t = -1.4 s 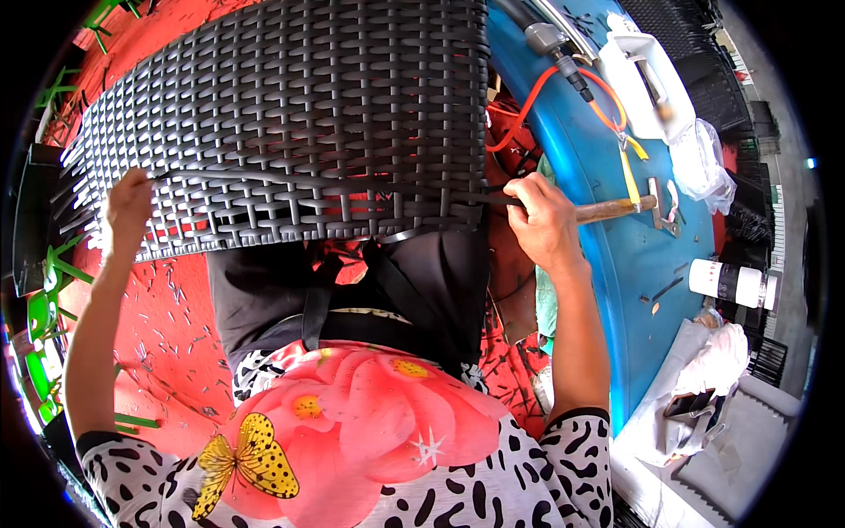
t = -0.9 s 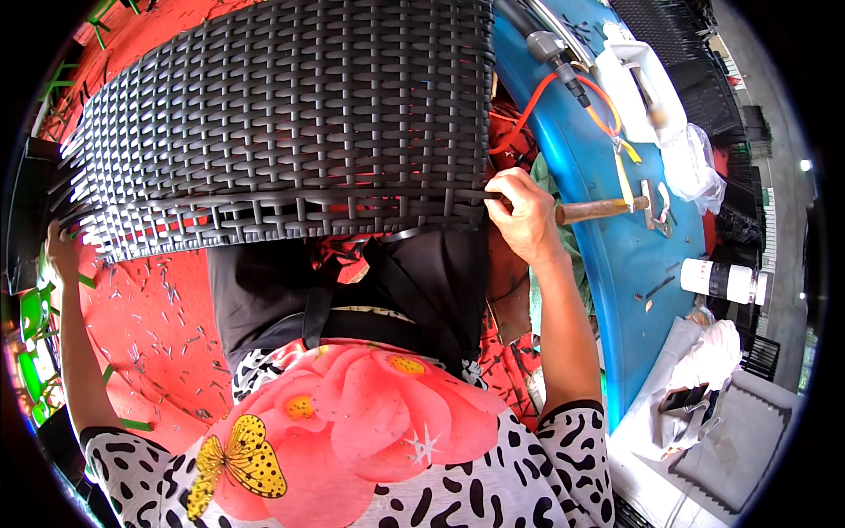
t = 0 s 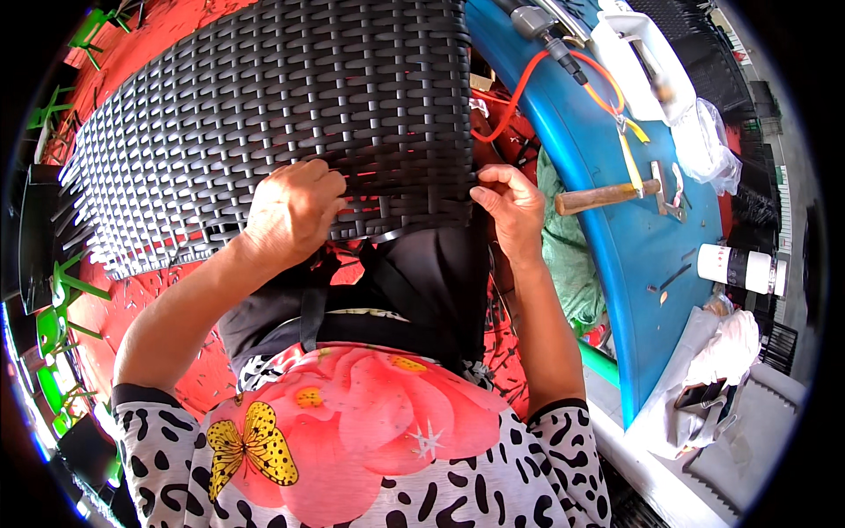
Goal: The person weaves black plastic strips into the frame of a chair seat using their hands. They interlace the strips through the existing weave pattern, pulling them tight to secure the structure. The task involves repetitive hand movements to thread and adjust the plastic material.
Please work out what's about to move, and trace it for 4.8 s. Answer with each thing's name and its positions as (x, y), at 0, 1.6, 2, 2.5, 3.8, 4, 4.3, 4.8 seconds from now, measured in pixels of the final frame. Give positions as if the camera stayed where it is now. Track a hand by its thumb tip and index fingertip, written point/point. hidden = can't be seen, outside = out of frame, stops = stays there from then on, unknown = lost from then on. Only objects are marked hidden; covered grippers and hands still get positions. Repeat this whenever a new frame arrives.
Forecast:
left hand: (337, 201)/(330, 197) (339, 193)/(325, 190) (338, 193)/(325, 190) (341, 188)/(328, 184) (344, 182)/(330, 180) stops
right hand: (472, 191)/(481, 176) (461, 191)/(477, 155) (472, 189)/(481, 172) (479, 185)/(480, 169) (472, 180)/(484, 153) stops

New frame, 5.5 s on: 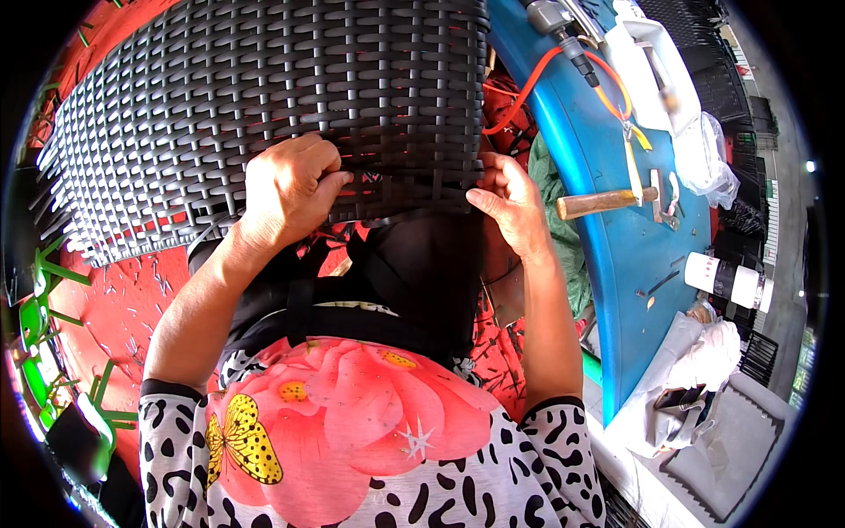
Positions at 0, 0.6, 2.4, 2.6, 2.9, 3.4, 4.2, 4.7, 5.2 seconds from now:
left hand: (339, 175)/(324, 173) (340, 171)/(323, 168) (341, 166)/(325, 164) (341, 167)/(325, 165) (342, 167)/(325, 165) (343, 165)/(326, 163) (338, 161)/(322, 159) stops
right hand: (466, 192)/(475, 159) (471, 170)/(481, 144) (472, 178)/(482, 154) (474, 182)/(485, 157) (476, 184)/(476, 161) (480, 187)/(476, 177) (479, 182)/(461, 170) (481, 177)/(462, 159) (479, 182)/(460, 160)

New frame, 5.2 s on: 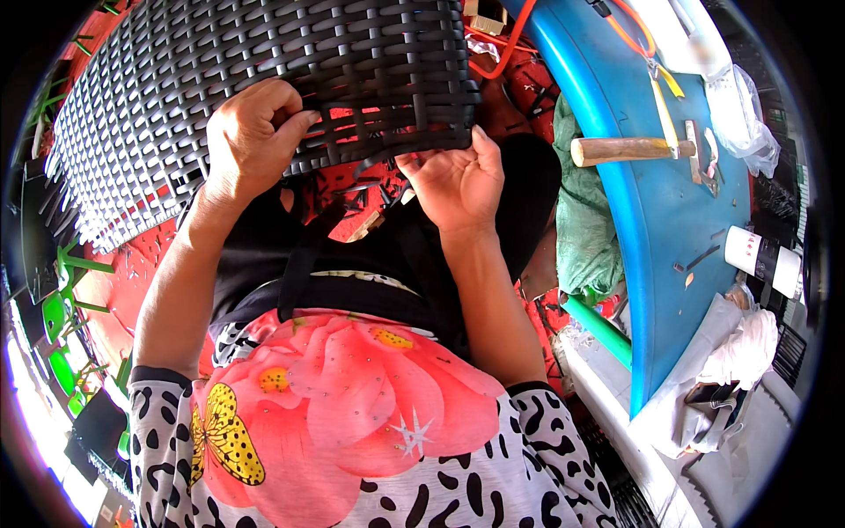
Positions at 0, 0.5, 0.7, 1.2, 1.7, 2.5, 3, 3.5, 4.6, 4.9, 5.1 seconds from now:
long black plastic strip: (300, 104) (300, 110) (298, 110) (298, 113) (301, 112) (309, 121) (309, 111) (309, 111) (309, 112) hidden hidden
left hand: (306, 116)/(289, 116) (305, 122)/(287, 123) (303, 122)/(286, 123) (306, 123)/(287, 125) (309, 123)/(288, 124) (314, 128)/(294, 128) (315, 120)/(295, 119) (316, 120)/(294, 122) (440, 105)/(443, 93) (438, 92)/(481, 88) (433, 93)/(496, 101)
right hand: (478, 127)/(452, 103) (477, 133)/(450, 101) (477, 133)/(450, 101) (477, 123)/(444, 99) (472, 128)/(466, 124) (466, 144)/(468, 130) (474, 116)/(474, 111) (476, 112)/(478, 107) (466, 107)/(477, 109) (465, 109)/(472, 109) (466, 108)/(465, 107)

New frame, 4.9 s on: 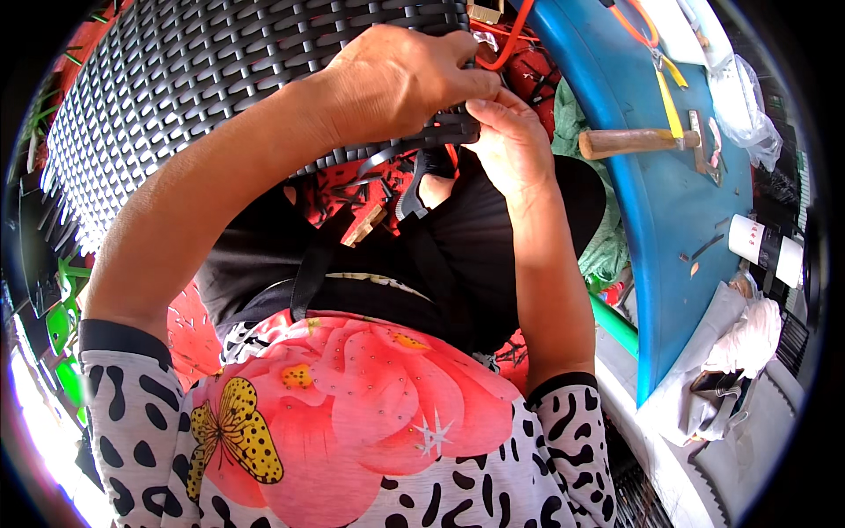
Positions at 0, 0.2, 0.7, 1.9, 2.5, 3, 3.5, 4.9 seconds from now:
left hand: (443, 87)/(486, 83) (438, 87)/(503, 95) (439, 88)/(496, 85) (446, 100)/(475, 82) (444, 91)/(474, 80) (441, 103)/(491, 81) stops
right hand: (470, 103)/(477, 103) (471, 102)/(469, 101) (472, 109)/(465, 101) (479, 93)/(474, 99) (476, 109)/(473, 103) (448, 108)/(463, 100) (447, 100)/(459, 94) (480, 106)/(477, 103)

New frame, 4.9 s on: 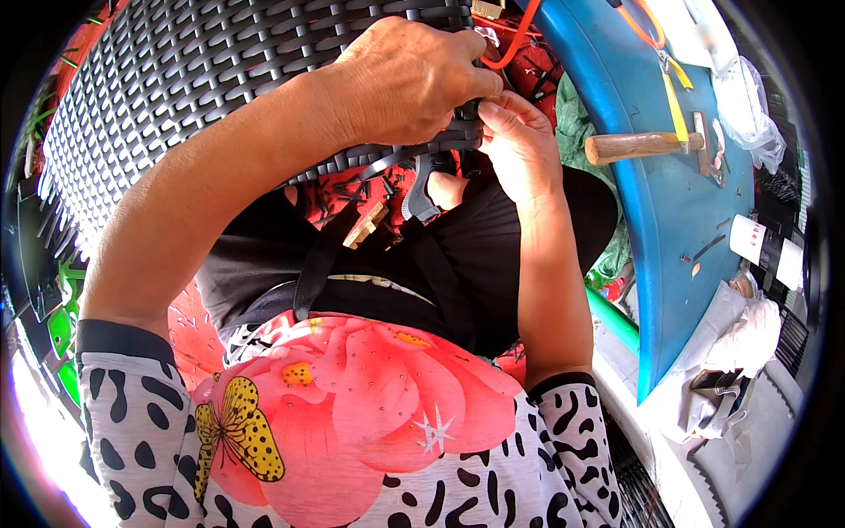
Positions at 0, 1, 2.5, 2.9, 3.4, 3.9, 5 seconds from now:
black woven chair seat: (251, 65) (249, 71) (247, 69) (240, 74) (235, 81) (238, 91) (214, 95)
long black plastic strip: hidden hidden hidden hidden (296, 124) (303, 129) (271, 171)
left hand: (444, 94)/(494, 83) (436, 97)/(483, 87) (442, 93)/(481, 86) (434, 93)/(480, 83) (324, 118)/(334, 93) (325, 182)/(336, 136) (283, 210)/(282, 179)
right hand: (484, 108)/(481, 105) (480, 119)/(476, 112) (474, 100)/(457, 106) (470, 109)/(458, 116) (468, 114)/(446, 112) (472, 111)/(449, 108) (494, 108)/(467, 103)

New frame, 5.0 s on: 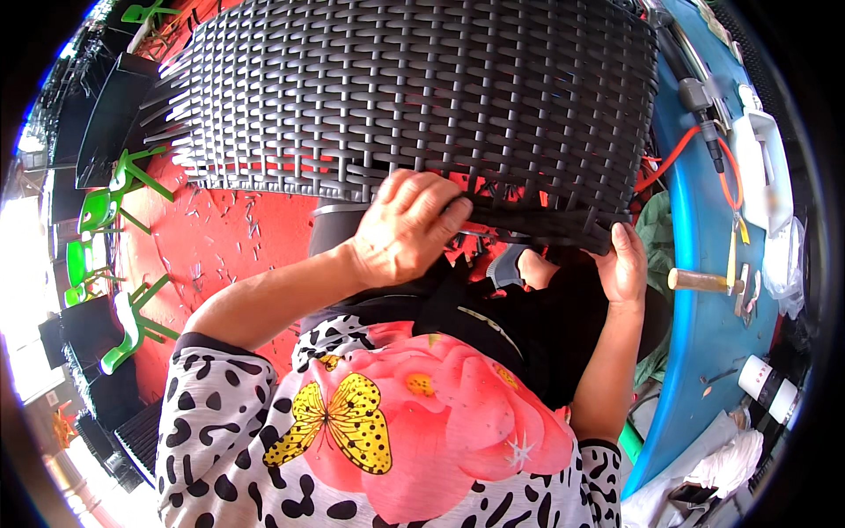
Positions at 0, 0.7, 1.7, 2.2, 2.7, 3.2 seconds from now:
black woven chair seat: (422, 99) (399, 95) (372, 90) (371, 88) (450, 100) (463, 95)
long black plastic strip: (442, 191) (391, 191) (349, 187) (349, 188) (426, 199) (442, 195)
left hand: (443, 230)/(467, 206) (349, 213)/(344, 172) (256, 194)/(233, 162) (229, 194)/(214, 164) (218, 193)/(207, 167) (530, 230)/(552, 211)
right hand: (620, 222)/(600, 209) (625, 223)/(605, 205) (629, 226)/(611, 205) (630, 226)/(610, 204) (613, 223)/(598, 212) (597, 232)/(591, 222)

